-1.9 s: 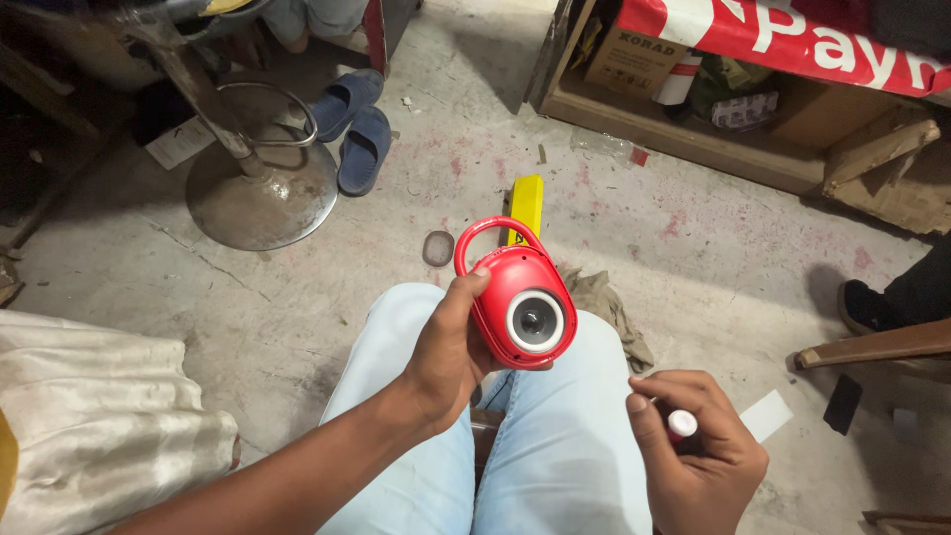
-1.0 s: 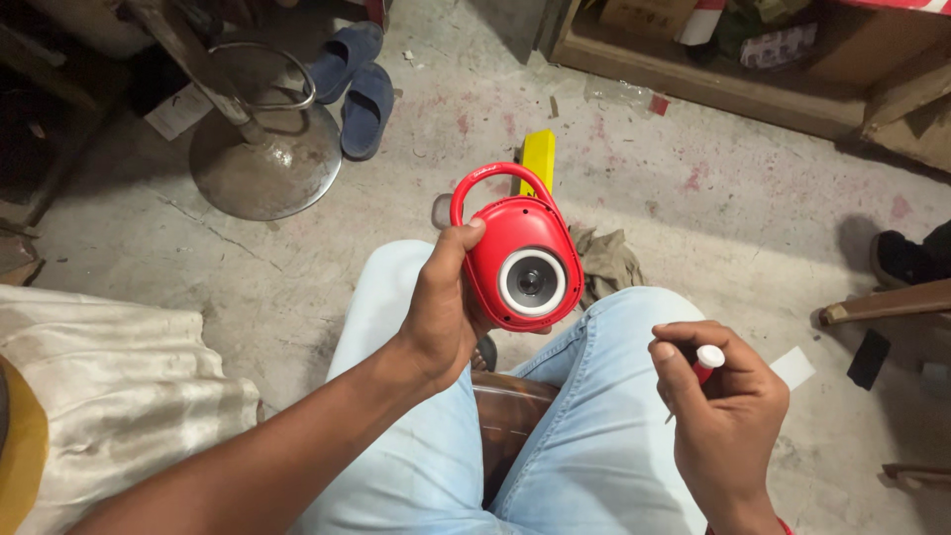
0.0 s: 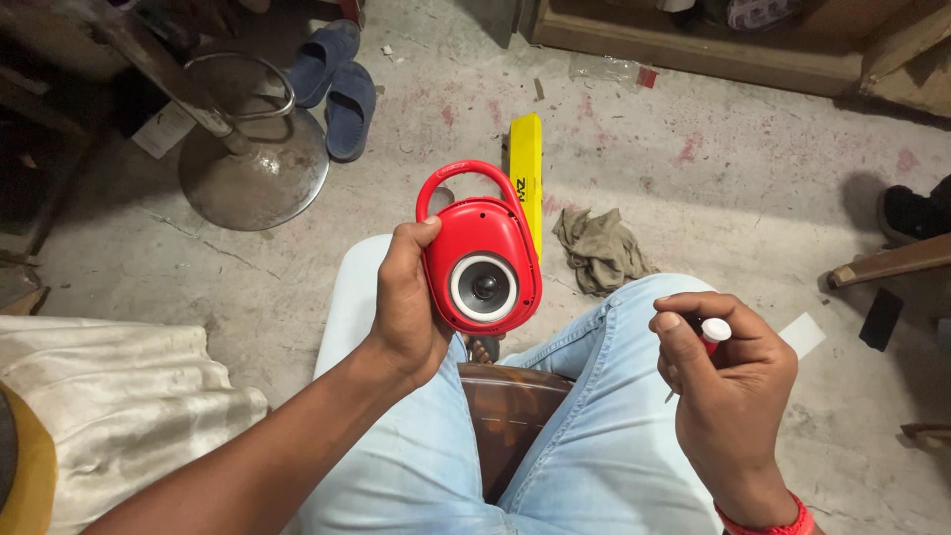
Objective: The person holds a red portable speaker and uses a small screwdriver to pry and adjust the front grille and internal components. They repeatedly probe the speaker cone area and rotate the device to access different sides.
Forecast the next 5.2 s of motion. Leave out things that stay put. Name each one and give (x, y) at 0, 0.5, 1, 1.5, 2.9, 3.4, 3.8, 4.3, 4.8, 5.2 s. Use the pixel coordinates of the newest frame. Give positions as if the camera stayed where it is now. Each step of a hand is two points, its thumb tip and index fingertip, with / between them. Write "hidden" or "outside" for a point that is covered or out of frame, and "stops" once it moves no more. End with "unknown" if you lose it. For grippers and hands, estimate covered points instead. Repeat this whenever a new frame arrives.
red portable speaker: (480, 259) (492, 265) (530, 304) (519, 293) (525, 304) (540, 318) (531, 300) (525, 290) stops
small red screwdriver with white cap: (707, 343) (700, 340) (704, 339) (689, 364) (638, 381) (635, 384) (619, 360) (615, 359) (619, 351) (621, 348)
left hand: (426, 216)/(488, 225) (440, 226)/(493, 236) (547, 312)/(550, 286) (539, 324)/(536, 274) (545, 336)/(545, 284) (559, 349)/(553, 289) (551, 328)/(546, 280) (549, 319)/(548, 271) stops
right hand: (663, 320)/(660, 309) (663, 321)/(659, 307) (762, 342)/(713, 306) (712, 379)/(694, 345) (617, 395)/(635, 352) (608, 388)/(679, 396) (621, 373)/(654, 366) (621, 364)/(646, 361) (618, 363)/(658, 354) (624, 356)/(669, 348)

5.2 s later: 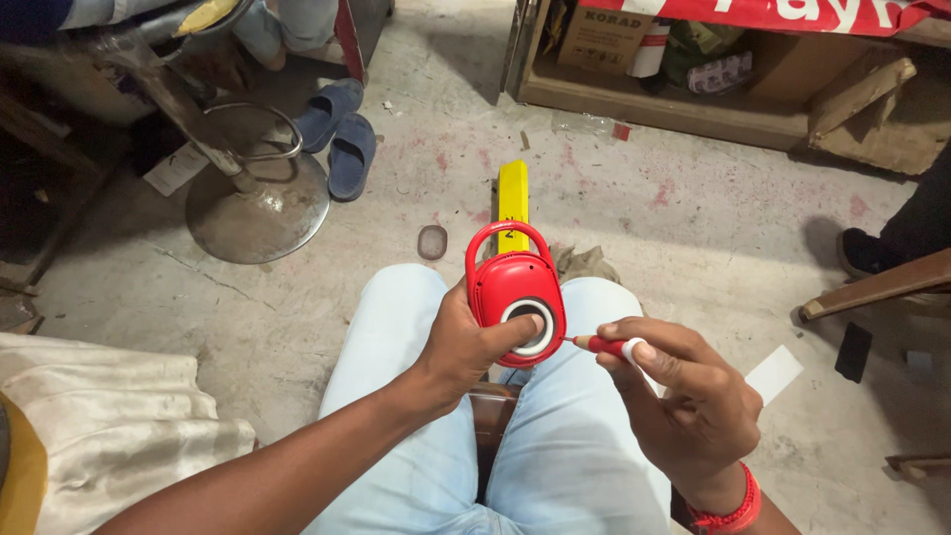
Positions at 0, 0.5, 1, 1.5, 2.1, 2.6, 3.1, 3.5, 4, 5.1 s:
small red screwdriver with white cap: (600, 345) (605, 348) (604, 354) (602, 360) (604, 362) (603, 361) (606, 358) (609, 361) stops

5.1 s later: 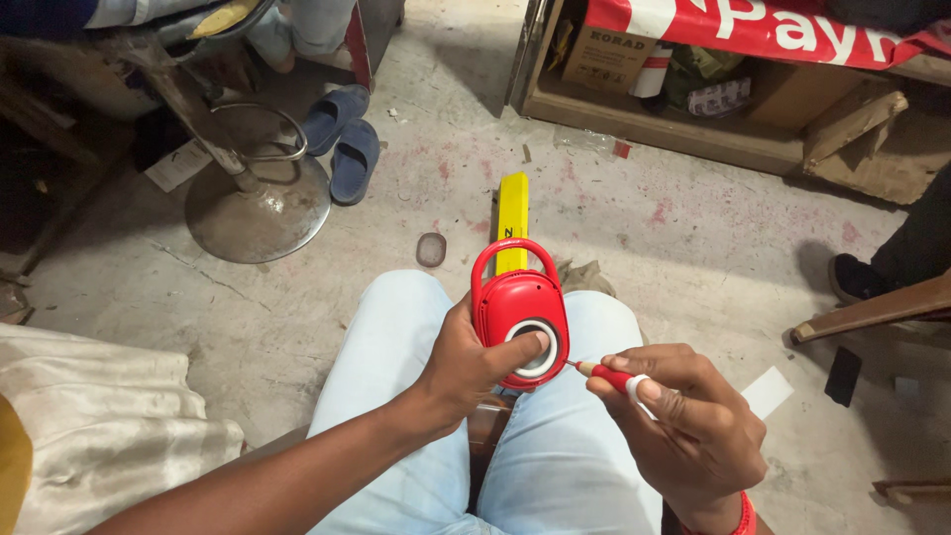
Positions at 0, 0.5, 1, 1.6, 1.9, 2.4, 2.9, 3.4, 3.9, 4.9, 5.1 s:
red portable speaker: (520, 321) (518, 314) (519, 319) (537, 357) (540, 363) (540, 361) (533, 347) (534, 350) (531, 346) (534, 352) (523, 339)
small red screwdriver with white cap: (611, 376) (605, 372) (609, 369) (668, 362) (662, 365) (629, 379) (615, 366) (621, 369) (617, 374) (632, 362) (648, 349)
left hand: (543, 339)/(536, 299) (538, 333)/(532, 294) (541, 335)/(535, 299) (538, 324)/(553, 340) (543, 333)/(556, 351) (545, 332)/(558, 346) (538, 321)/(547, 323) (543, 327)/(549, 324) (540, 323)/(547, 322) (542, 324)/(548, 326) (526, 307)/(539, 317)
right hand: (591, 380)/(641, 368) (596, 377)/(637, 361) (599, 375)/(654, 365) (660, 369)/(740, 374) (657, 373)/(731, 380) (620, 383)/(677, 391) (612, 374)/(646, 375) (612, 380)/(663, 385) (612, 380)/(653, 375) (626, 370)/(676, 369) (658, 365)/(722, 361)

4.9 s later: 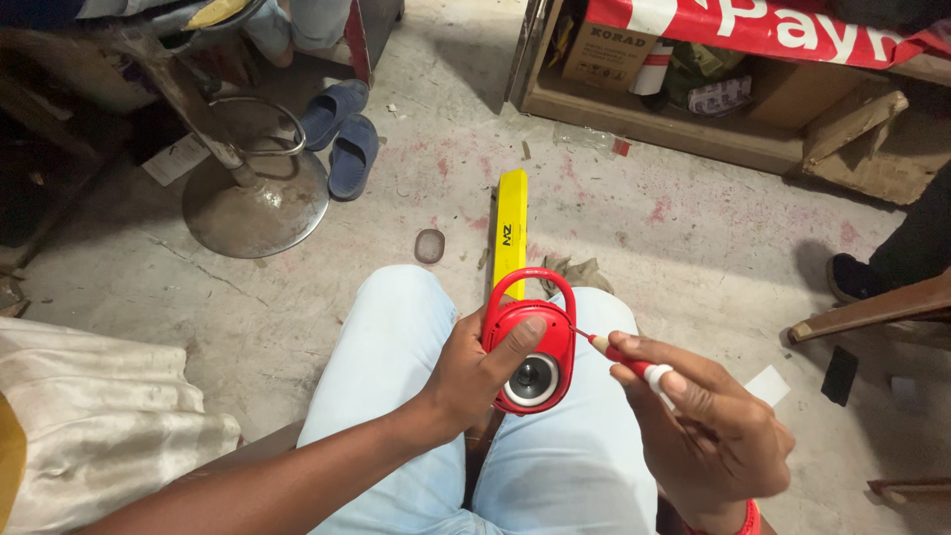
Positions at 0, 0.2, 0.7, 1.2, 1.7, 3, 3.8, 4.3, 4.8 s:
red portable speaker: (530, 348) (519, 335) (511, 323) (515, 325) (518, 328) (501, 312) (498, 314) (491, 294) (456, 262)
small red screwdriver with white cap: (627, 358) (643, 345) (618, 379) (603, 386) (590, 399) (581, 374) (587, 365) (670, 344) (705, 342)
left hand: (538, 321)/(545, 322) (522, 303)/(535, 314) (515, 292)/(529, 301) (520, 294)/(532, 301) (527, 302)/(533, 304) (511, 289)/(519, 286) (510, 292)/(514, 283) (492, 267)/(499, 268) (395, 213)/(449, 221)
right hand: (622, 367)/(670, 365) (653, 362)/(717, 358) (628, 385)/(687, 382) (608, 389)/(642, 382) (591, 392)/(611, 391) (575, 378)/(607, 370) (573, 372)/(617, 358) (689, 339)/(739, 343) (725, 318)/(747, 299)

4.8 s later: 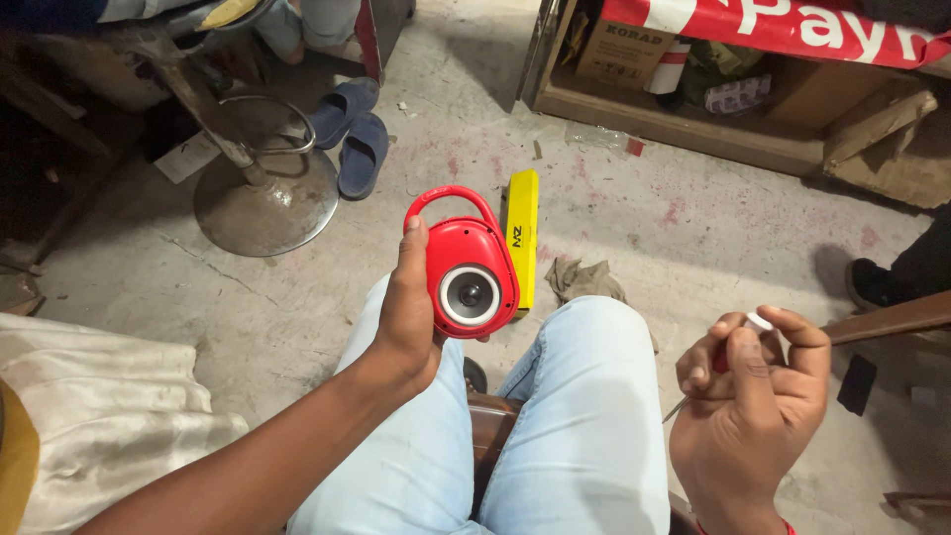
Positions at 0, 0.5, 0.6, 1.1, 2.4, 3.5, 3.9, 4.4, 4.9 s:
red portable speaker: (467, 270) (456, 265) (456, 268) (452, 260) (372, 290) (435, 233) (420, 264) (438, 227) (466, 220)
small red screwdriver with white cap: (721, 360) (712, 357) (713, 359) (713, 345) (523, 282) (573, 287) (587, 300) (607, 246) (615, 239)
left hand: (405, 222)/(460, 229) (401, 215)/(459, 229) (404, 220)/(461, 235) (401, 214)/(448, 227) (297, 250)/(385, 275) (394, 196)/(429, 225) (384, 229)/(417, 256) (399, 200)/(436, 215) (427, 186)/(459, 192)
right hand: (742, 336)/(766, 318) (730, 333)/(750, 312) (733, 335)/(754, 315) (718, 333)/(734, 308) (498, 290)/(499, 299) (547, 284)/(546, 287) (566, 288)/(566, 288) (588, 227)/(593, 231) (579, 225)/(588, 227)

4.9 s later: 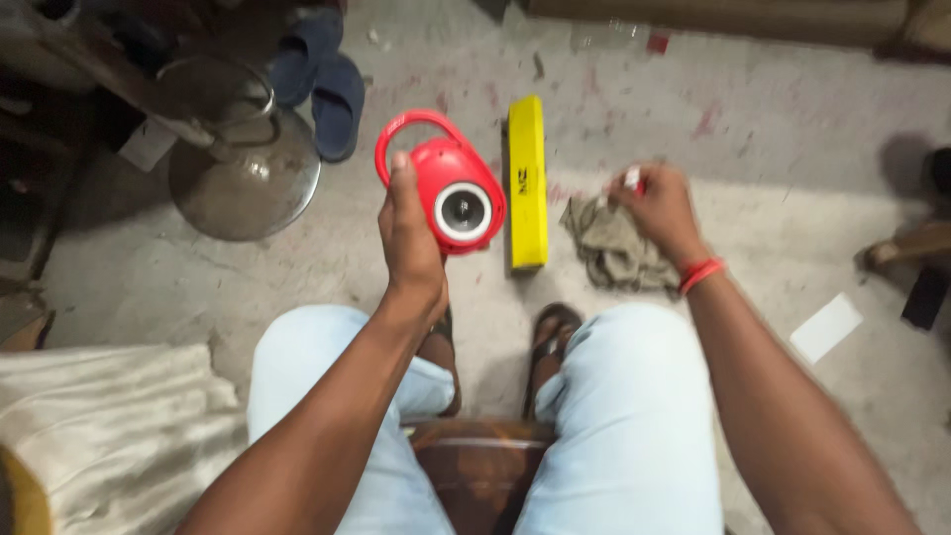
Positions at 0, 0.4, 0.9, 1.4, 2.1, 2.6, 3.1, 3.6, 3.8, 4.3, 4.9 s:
red portable speaker: (450, 189) (447, 217) (423, 237) (421, 241) (437, 238) (553, 227) (526, 372) (530, 376) (537, 387) (546, 373) (529, 349)
small red screwdriver with white cap: (636, 183) (612, 281) (587, 284) (613, 288) (595, 285) (655, 203) (689, 448) (647, 516) (638, 521) (624, 489) (594, 460)
left hand: (394, 157)/(438, 153) (390, 180)/(451, 187) (360, 191)/(430, 199) (361, 190)/(431, 207) (383, 184)/(449, 200) (497, 187)/(569, 195) (477, 352)/(551, 325) (509, 410)/(530, 323) (520, 427)/(529, 327) (534, 405)/(537, 324) (514, 366)/(529, 317)
right hand: (590, 171)/(601, 172) (587, 268)/(593, 262) (577, 273)/(581, 266) (604, 272)/(611, 264) (589, 276)/(588, 265) (612, 193)/(610, 176) (632, 434)/(622, 419) (602, 483)/(591, 469) (595, 482)/(582, 466) (584, 465)/(574, 445) (565, 444)/(552, 430)

